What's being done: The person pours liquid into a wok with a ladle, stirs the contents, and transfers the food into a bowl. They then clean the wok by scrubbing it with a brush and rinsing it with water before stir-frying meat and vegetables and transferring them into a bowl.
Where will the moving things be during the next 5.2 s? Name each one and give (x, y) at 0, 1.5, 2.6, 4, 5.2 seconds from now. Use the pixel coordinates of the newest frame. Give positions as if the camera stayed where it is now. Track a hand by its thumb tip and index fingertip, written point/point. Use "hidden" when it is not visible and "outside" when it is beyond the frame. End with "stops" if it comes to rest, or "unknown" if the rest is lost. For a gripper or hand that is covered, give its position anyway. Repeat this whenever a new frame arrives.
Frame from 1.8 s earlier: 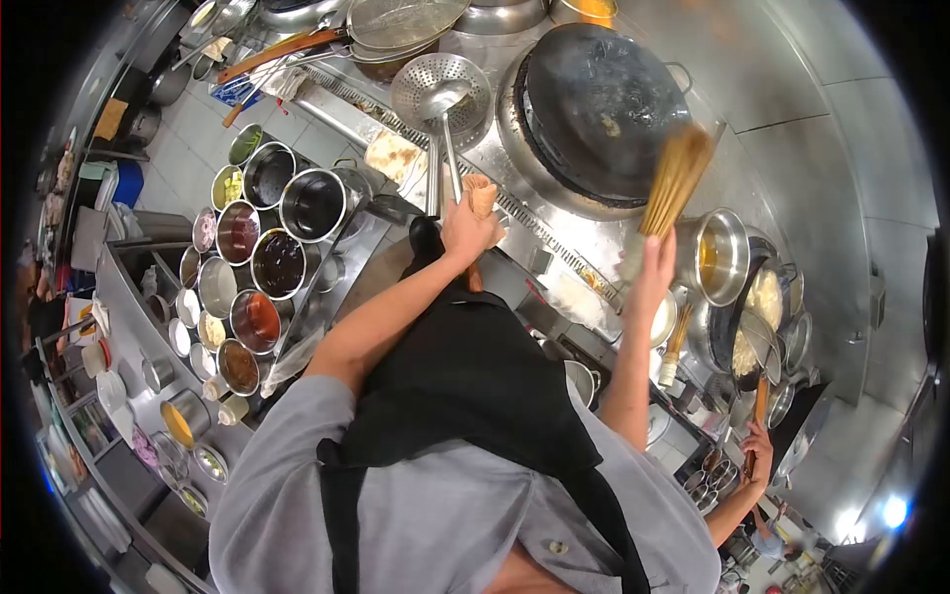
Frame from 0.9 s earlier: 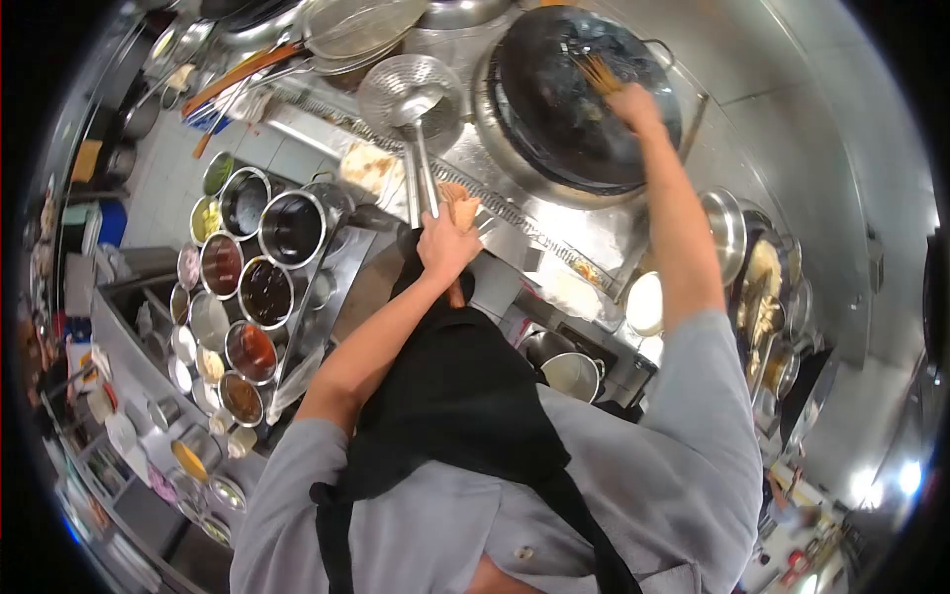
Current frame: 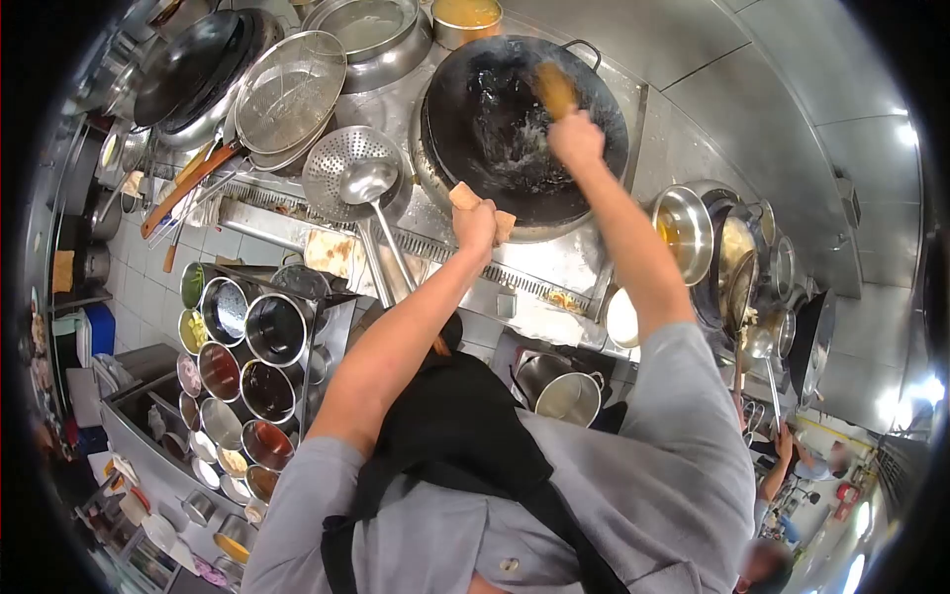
black wok: (525, 128) (524, 130) (526, 130) (557, 147) (524, 134)
bamboo wok brush: (560, 98) (558, 120) (464, 134) (603, 240) hidden
long steel ladle: (390, 238) (390, 238) (390, 238) (390, 238) (406, 220)
folded orange cloth: (481, 211) (477, 207) (469, 204) (467, 186) (306, 498)
left hand: (491, 206)/(482, 202) (485, 201)/(477, 198) (482, 201)/(469, 193) (488, 198)/(452, 173) (304, 500)/(309, 482)
right hand: (558, 136)/(568, 127) (574, 141)/(572, 135) (488, 173)/(494, 141) (586, 265)/(605, 255) (396, 399)/(395, 382)

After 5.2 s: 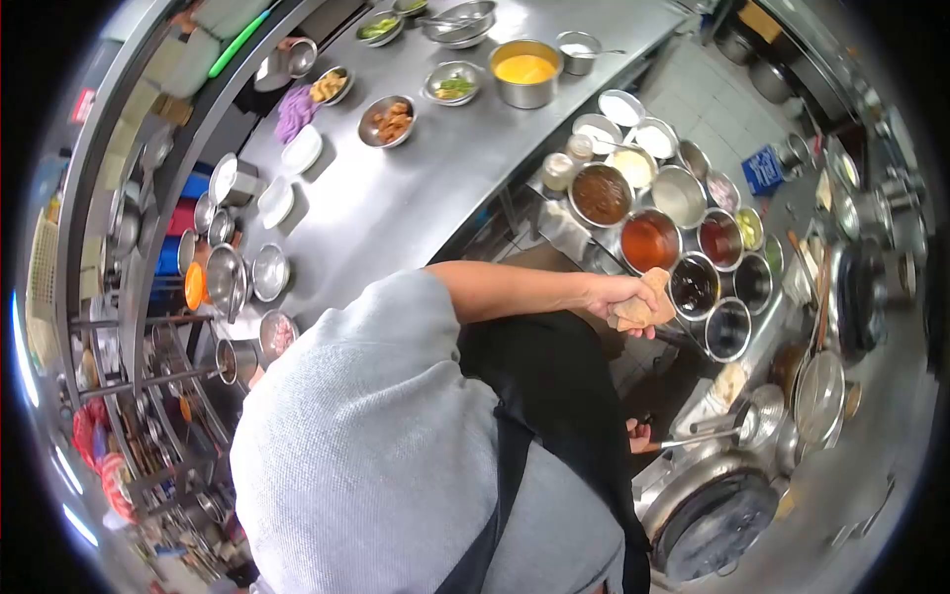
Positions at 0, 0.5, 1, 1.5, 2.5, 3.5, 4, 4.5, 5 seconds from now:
long steel ladle: (710, 435) (690, 436) (692, 481) (720, 539) (750, 525) (674, 544) stops
folded orange cloth: (644, 301) (653, 293) (721, 418) (729, 499) (763, 464) (713, 517) (718, 492) (712, 492) (709, 494)
left hand: (656, 311)/(660, 323) (662, 307)/(662, 324) (721, 436)/(722, 419) (737, 505)/(714, 507) (764, 475)/(758, 471) (710, 509)/(717, 513) (728, 502)/(722, 492) (712, 500)/(709, 494) (710, 504)/(710, 488)
right hand: (642, 410)/(655, 417) (652, 427)/(648, 444) (658, 471)/(660, 474) (721, 556)/(721, 549) (771, 551)/(778, 539) (668, 569)/(665, 574) (659, 566)/(659, 571) (655, 569)/(655, 575) (660, 574)/(660, 580)

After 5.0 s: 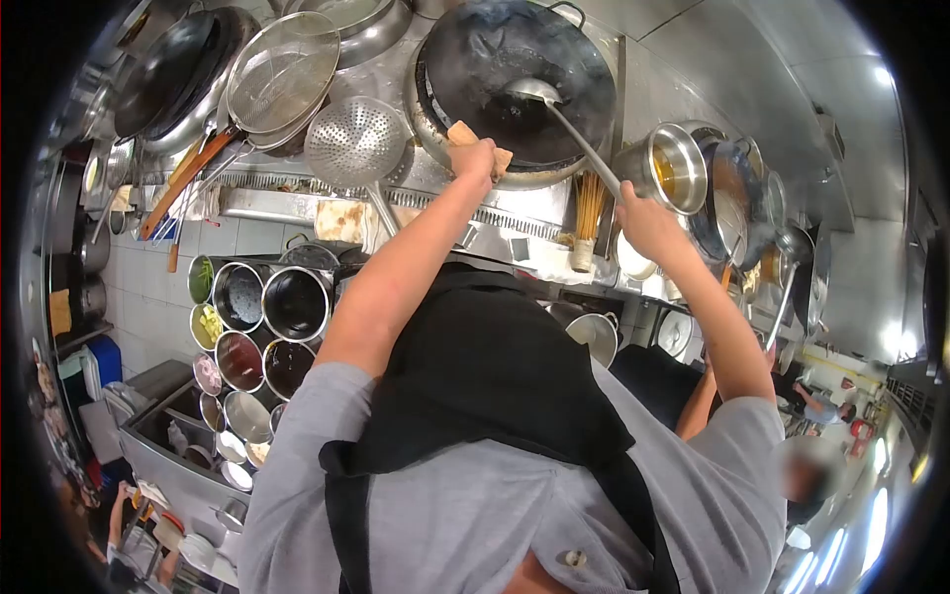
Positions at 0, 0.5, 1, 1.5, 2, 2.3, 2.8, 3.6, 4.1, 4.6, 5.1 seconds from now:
black wok: (518, 85) (518, 83) (518, 85) (519, 86) (519, 83) (519, 82) (518, 89) (606, 81) (567, 83) (526, 89) (520, 83)
long steel ladle: (576, 135) (570, 118) (580, 150) (570, 152) (553, 146) (567, 119) (587, 165) (603, 193) (603, 201) (687, 222) (687, 213)
folded orange cloth: (479, 147) (477, 147) (479, 146) (482, 152) (479, 153) (480, 152) (475, 154) (589, 82) (483, 100) (469, 152) (475, 155)
left hand: (491, 142)/(472, 144) (485, 143)/(475, 146) (487, 141)/(478, 143) (496, 146)/(487, 152) (492, 143)/(486, 148) (489, 145)/(489, 150) (487, 149)/(478, 150) (596, 115)/(570, 72) (502, 119)/(473, 90) (484, 144)/(482, 150) (486, 141)/(489, 155)
right hand: (619, 204)/(629, 188) (612, 185)/(622, 174) (623, 221)/(632, 204) (595, 207)/(582, 210) (575, 221)/(577, 219) (567, 181)/(574, 176) (617, 242)/(622, 232) (605, 317)/(606, 295) (608, 308)/(604, 290) (666, 270)/(667, 269) (671, 287)/(667, 278)

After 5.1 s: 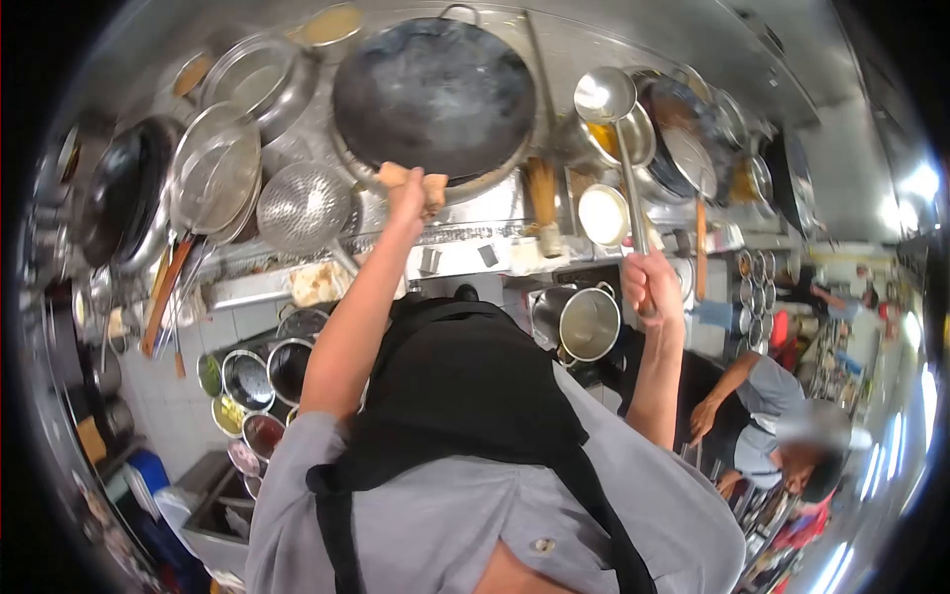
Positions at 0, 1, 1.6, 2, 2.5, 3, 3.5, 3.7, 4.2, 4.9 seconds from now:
long steel ladle: (626, 171) (408, 308) (368, 569) (390, 516) (390, 510) (428, 382) (537, 173) (533, 167) (518, 156) (405, 296)
folded orange cloth: (413, 183) (429, 525) (418, 591) outside outside (317, 505) (421, 94) (428, 74) (282, 319) (483, 564)
steel bowl for chopped green vegetables: hidden outside outside outside outside (298, 485) (301, 459) (302, 445) (311, 390) (501, 593)
left hand: (418, 167)/(427, 178) (418, 526)/(419, 517) (405, 591)/(407, 584) outside outside (311, 491)/(292, 488) (412, 115)/(403, 100) (412, 97)/(410, 80) (312, 304)/(282, 310) (480, 579)/(472, 569)
right hand: (633, 250)/(628, 242) (424, 317)/(442, 305) (437, 555)/(427, 560) (465, 505)/(455, 502) (456, 498)/(447, 495) (552, 417)/(532, 412) (553, 252)/(550, 240) (563, 260)/(556, 242) (548, 207)/(542, 194) (417, 308)/(427, 319)

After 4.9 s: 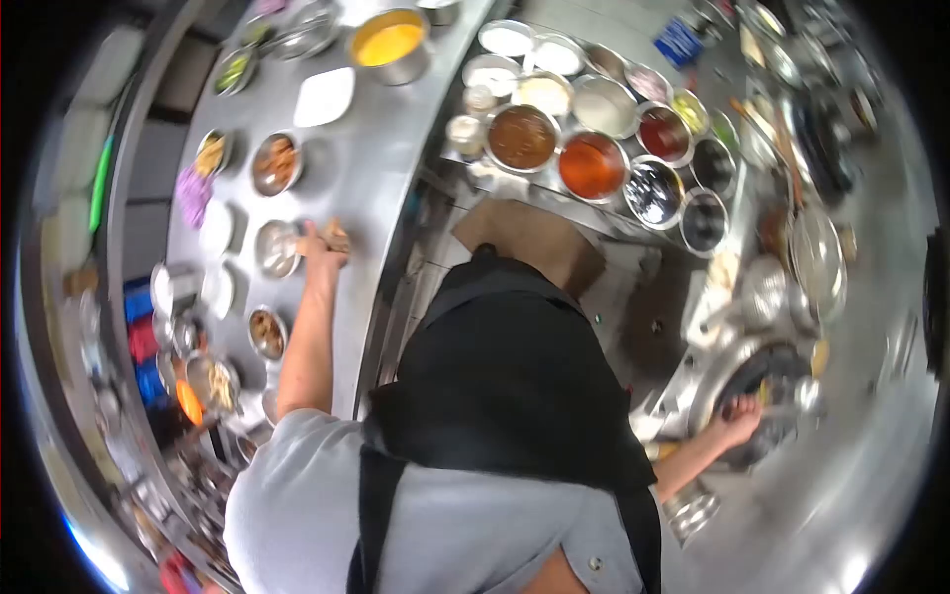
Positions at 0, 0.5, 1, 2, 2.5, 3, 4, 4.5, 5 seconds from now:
black wok: (764, 404) (764, 404) (764, 404) (764, 404) (764, 404) (764, 404) (773, 415) (771, 413) (787, 425)
long steel ladle: (778, 407) (762, 348) (747, 438) (735, 453) (740, 456) (754, 450) (742, 458) (756, 472) (749, 434)
folded orange cloth: (330, 238) (264, 187) (703, 185) (632, 252) (409, 218) (743, 377) (744, 393) (740, 382) (747, 369)
steel bowl for chopped green vegetables: (278, 248) hidden hidden hidden (287, 289) hidden hidden hidden hidden
steel bowl for meat pieces: (276, 163) (265, 143) (762, 230) (702, 256) (375, 220) hidden hidden hidden hidden
left hand: (302, 220)/(330, 219) (271, 158)/(276, 153) (720, 202)/(716, 179) (650, 251)/(641, 246) (418, 201)/(420, 207) (756, 377)/(747, 382) (746, 398)/(742, 403) (744, 387)/(741, 389) (764, 369)/(750, 386)
right hand: (757, 399)/(752, 404) (728, 408)/(731, 389) (708, 450)/(714, 446) (704, 444)/(702, 445) (716, 444)/(713, 442) (708, 483)/(707, 484) (701, 497)/(703, 495) (712, 493)/(709, 490) (723, 432)/(717, 428)

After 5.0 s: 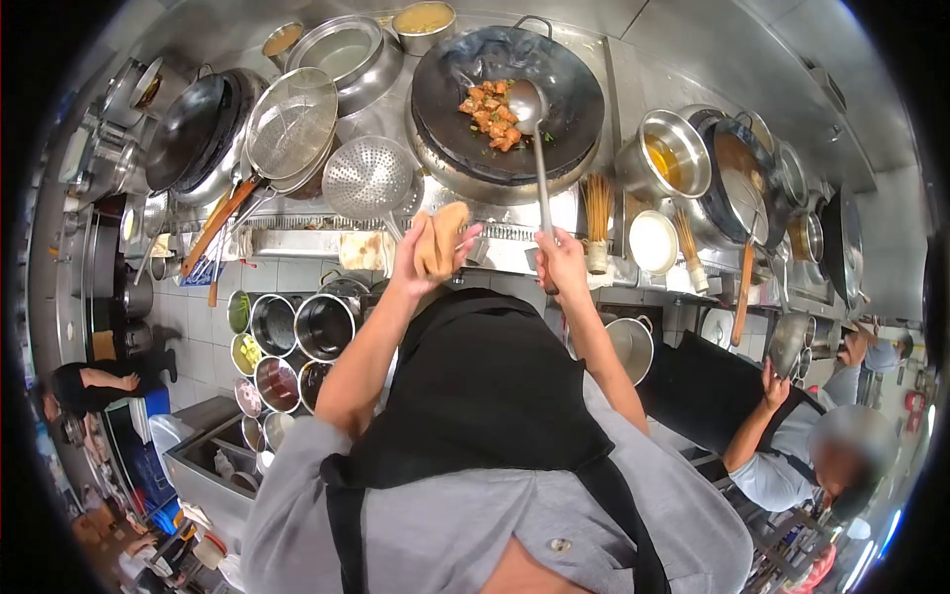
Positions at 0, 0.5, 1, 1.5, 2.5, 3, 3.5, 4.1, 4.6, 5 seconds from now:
black wok: (508, 102) (504, 104) (508, 102) (502, 129) (510, 115) (510, 107) (506, 101) (503, 107) (500, 124) (498, 117)
long steel ladle: (539, 166) (532, 153) (543, 184) (558, 146) (556, 160) (581, 139) (556, 139) (555, 183) (585, 158) (605, 159)
folded orange cloth: (441, 241) (469, 186) (484, 171) (466, 239) (468, 200) (474, 175) (452, 209) (486, 170) (470, 216) (468, 209)
left hand: (432, 213)/(466, 211) (454, 158)/(475, 164) (494, 161)/(497, 162) (475, 226)/(481, 228) (479, 191)/(484, 194) (482, 160)/(487, 166) (438, 180)/(468, 188) (491, 160)/(500, 164) (476, 202)/(483, 206) (474, 198)/(473, 196)
right hand: (540, 229)/(539, 234) (572, 223)/(577, 207) (595, 263)/(604, 258) (592, 238)/(600, 222) (601, 242)/(607, 226) (596, 222)/(593, 216) (544, 205)/(547, 197) (632, 281)/(631, 274) (599, 269)/(598, 259) (609, 220)/(600, 220)

